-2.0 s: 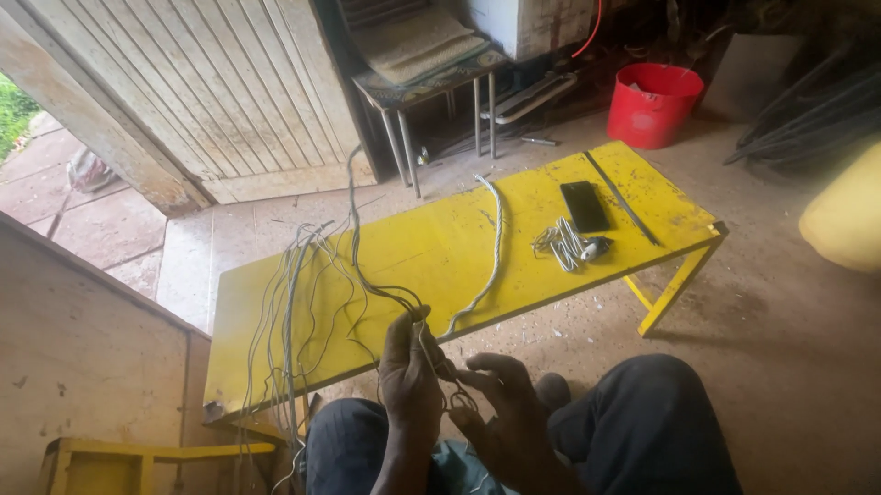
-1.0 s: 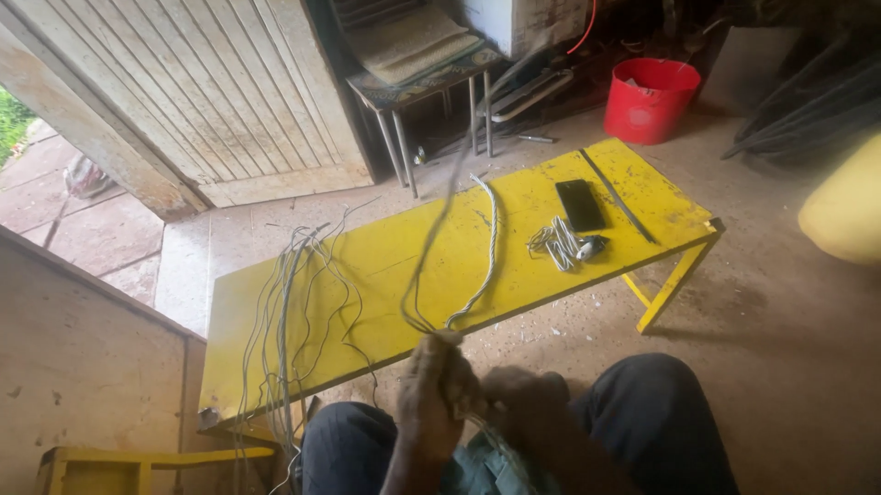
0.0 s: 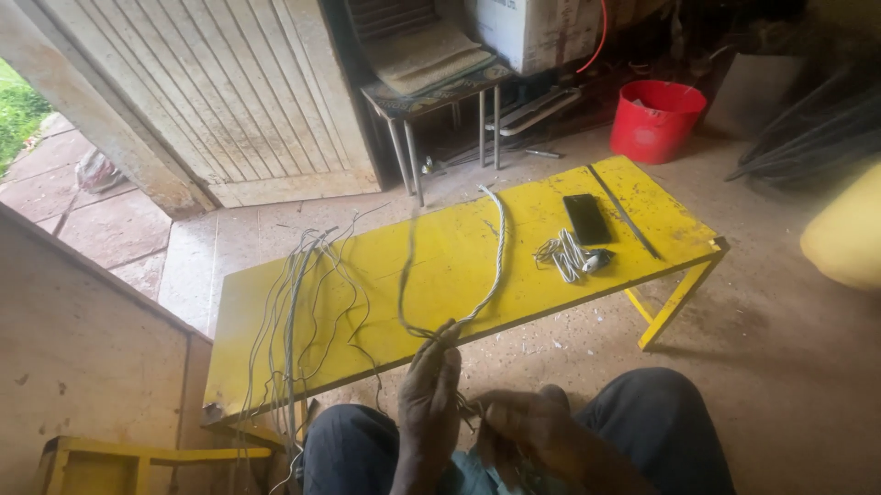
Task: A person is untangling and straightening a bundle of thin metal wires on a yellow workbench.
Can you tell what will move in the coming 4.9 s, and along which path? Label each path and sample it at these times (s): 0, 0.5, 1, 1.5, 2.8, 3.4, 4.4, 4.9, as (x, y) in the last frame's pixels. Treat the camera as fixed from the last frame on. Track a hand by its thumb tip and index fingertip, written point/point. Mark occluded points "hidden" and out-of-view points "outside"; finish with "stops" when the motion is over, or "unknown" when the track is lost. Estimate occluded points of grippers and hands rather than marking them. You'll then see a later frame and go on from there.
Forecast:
thin twisted grey wire bundle: (407, 322) (433, 319) (405, 316) (376, 324) (411, 328) (400, 328) (516, 285) (449, 301)
left hand: (453, 351)/(461, 326) (408, 344)/(411, 331) (396, 345)/(379, 306) (376, 349)/(405, 342) (403, 346)/(439, 360) (401, 348)/(435, 356) (481, 365)/(504, 376) (469, 364)/(489, 357)
right hand: (483, 408)/(462, 417) (526, 368)/(516, 378) (475, 379)/(472, 377) (473, 404)/(476, 423) (467, 392)/(459, 405) (461, 430)/(466, 450) (546, 362)/(556, 399) (492, 374)/(508, 397)

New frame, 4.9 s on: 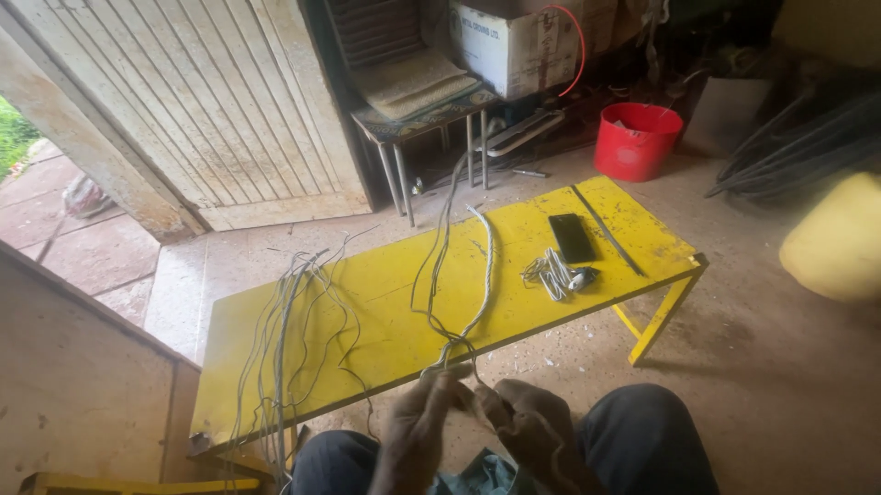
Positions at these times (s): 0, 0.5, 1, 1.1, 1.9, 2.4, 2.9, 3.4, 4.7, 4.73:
thin twisted grey wire bundle: (435, 322) (381, 341) (334, 346) (337, 341) (351, 357) (356, 364) (298, 379) (320, 374) stops
thin white strand: hidden hidden (583, 181) (557, 177) (622, 226) stops
left hand: (454, 385)/(475, 376) (381, 367)/(400, 351) (330, 374)/(362, 375) (332, 375)/(364, 378) (352, 387)/(380, 391) (347, 386)/(382, 384) (296, 382)/(332, 378) (318, 374)/(349, 376) stops
right hand: (479, 394)/(496, 417) (442, 455)/(447, 428) (585, 346)/(573, 362) (569, 352)/(554, 374) (538, 369)/(532, 385) (474, 437)/(474, 446) (493, 425)/(479, 442) (509, 410)/(494, 426) (491, 433)/(491, 437) (494, 425)/(499, 445)

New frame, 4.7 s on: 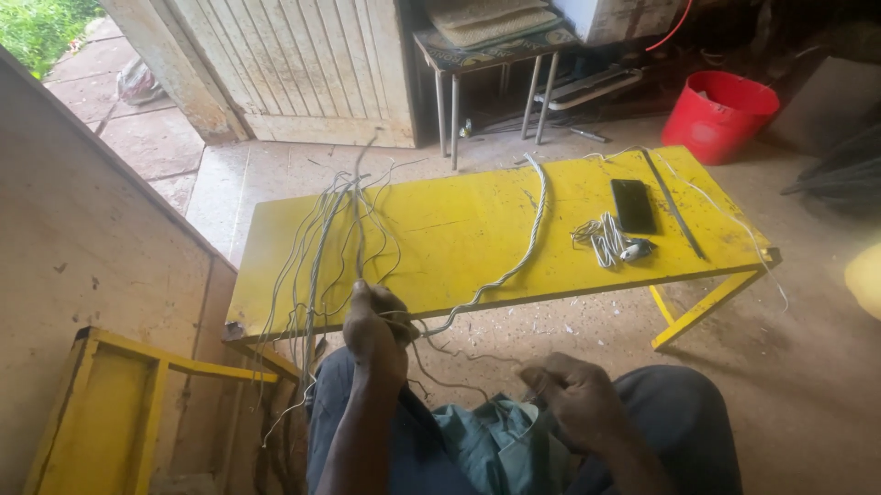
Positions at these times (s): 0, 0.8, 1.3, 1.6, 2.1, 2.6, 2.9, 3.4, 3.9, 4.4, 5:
thin twisted grey wire bundle: (361, 283) (377, 285) (381, 282) (383, 281) (404, 263) (427, 263) (418, 261) (411, 278) (395, 272) (384, 266) (361, 291)
left hand: (357, 285)/(390, 300) (371, 286)/(410, 305) (373, 287)/(413, 310) (374, 291)/(420, 303) (403, 288)/(423, 283) (430, 288)/(422, 277) (428, 289)/(420, 273) (403, 290)/(428, 294) (397, 294)/(420, 292) (370, 262)/(393, 295) (328, 276)/(380, 289)
right hand: (522, 371)/(522, 391) (534, 365)/(530, 363) (507, 375)/(530, 375) (511, 374)/(512, 375) (541, 355)/(568, 384) (547, 339)/(577, 360) (534, 341)/(555, 369) (491, 367)/(509, 343) (484, 378)/(479, 347) (490, 397)/(479, 385) (469, 408)/(450, 400)

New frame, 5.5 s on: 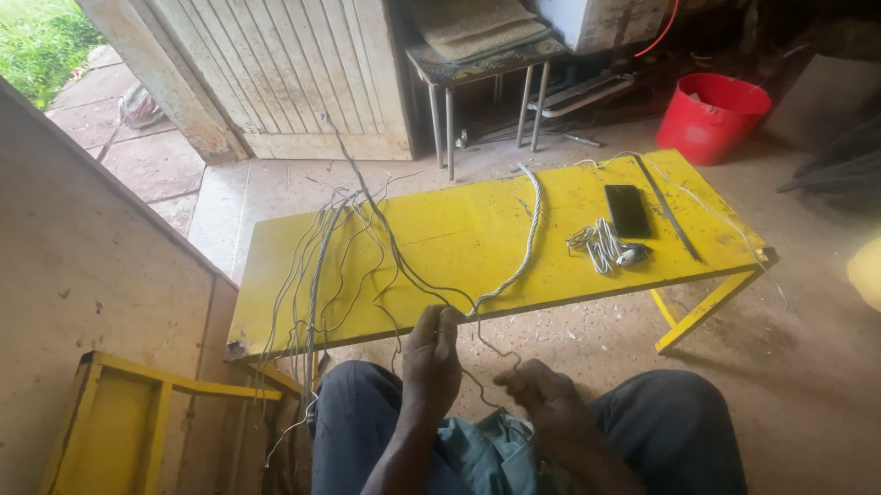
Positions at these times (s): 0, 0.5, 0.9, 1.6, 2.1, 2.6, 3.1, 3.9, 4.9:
thin twisted grey wire bundle: (420, 285) (421, 287) (389, 292) (418, 289) (392, 303) (430, 261) (395, 272) (374, 286) (380, 277)
left hand: (449, 315)/(462, 323) (439, 316)/(456, 301) (426, 311)/(440, 298) (457, 308)/(464, 294) (441, 305)/(436, 313) (402, 279)/(406, 260) (407, 279)/(417, 281) (365, 290)/(393, 318) (379, 290)/(403, 271)
right hand: (510, 372)/(495, 384) (482, 390)/(492, 398) (539, 369)/(518, 372) (541, 361)/(538, 354) (525, 372)/(529, 394) (562, 349)/(571, 343) (550, 357)/(559, 368) (547, 364)/(536, 376) (552, 366)/(552, 382)

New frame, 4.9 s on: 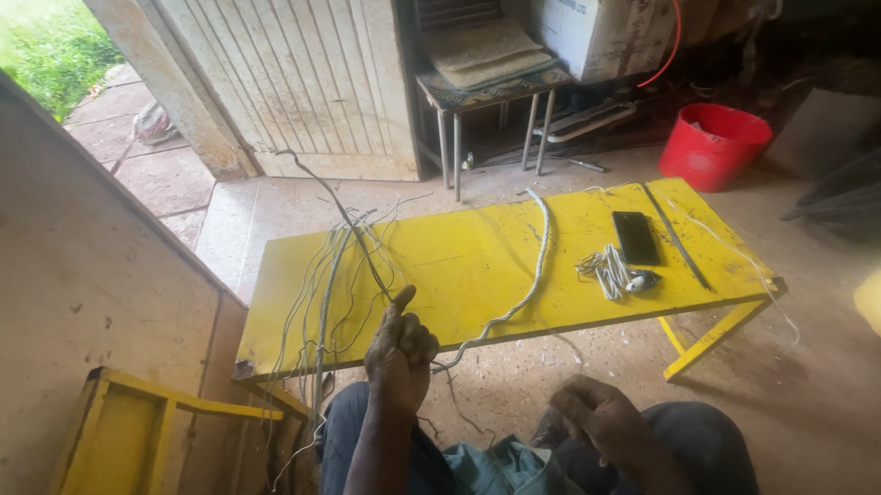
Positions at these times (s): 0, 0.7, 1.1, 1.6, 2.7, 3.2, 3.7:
thin twisted grey wire bundle: (388, 297) (355, 323) (375, 319) (374, 317) (397, 313) (412, 316) (411, 347)
single wavy metal wire: (564, 341) (415, 322) (419, 302) stops
left hand: (387, 310)/(411, 291) (366, 334)/(377, 314) (389, 324)/(392, 334) (381, 324)/(389, 328) (395, 332)/(405, 308) (376, 333)/(391, 312) (408, 340)/(430, 341)
right hand: (558, 390)/(558, 407) (421, 357)/(433, 329) (461, 405)/(444, 435) (458, 396)/(459, 419) (539, 357)/(551, 377) (523, 393)/(509, 382) (524, 362)/(528, 342)

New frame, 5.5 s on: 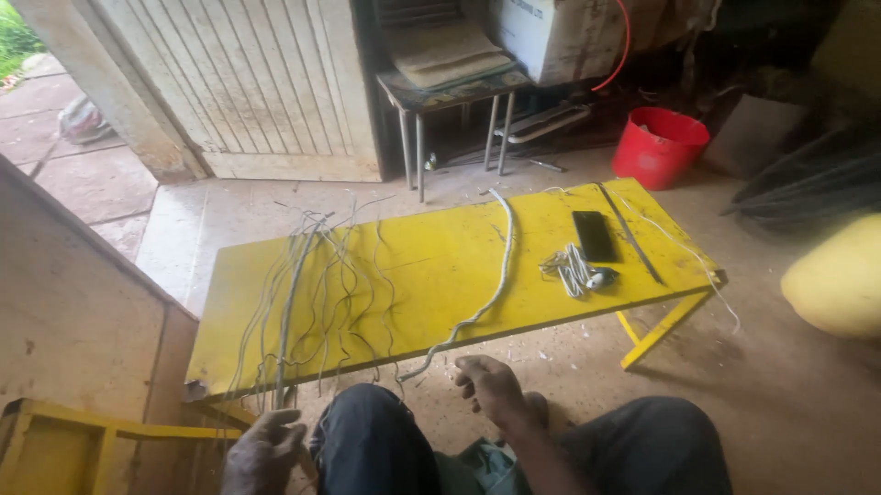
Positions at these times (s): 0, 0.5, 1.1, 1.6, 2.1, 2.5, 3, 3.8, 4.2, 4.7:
thick twisted silver cable: (498, 290) (498, 290) (498, 290) (505, 286) (491, 274) (423, 289) (407, 302) (437, 320) (343, 336) (228, 322)
left hand: (302, 426)/(300, 414) (300, 445)/(306, 424) (279, 440)/(291, 438) (280, 438)/(271, 430) (308, 410)/(301, 406) (325, 409)/(321, 404) (349, 400)/(348, 395) (347, 306)/(327, 291) (383, 368)/(398, 352) (230, 336)/(254, 323)
right hand: (462, 359)/(456, 374) (529, 322)/(520, 335) (449, 355)/(442, 371) (438, 348)/(428, 359) (515, 340)/(515, 361) (479, 352)/(479, 361) (455, 368)/(450, 372) (558, 394)/(552, 376) (424, 424)/(420, 382) (417, 475)/(417, 444)

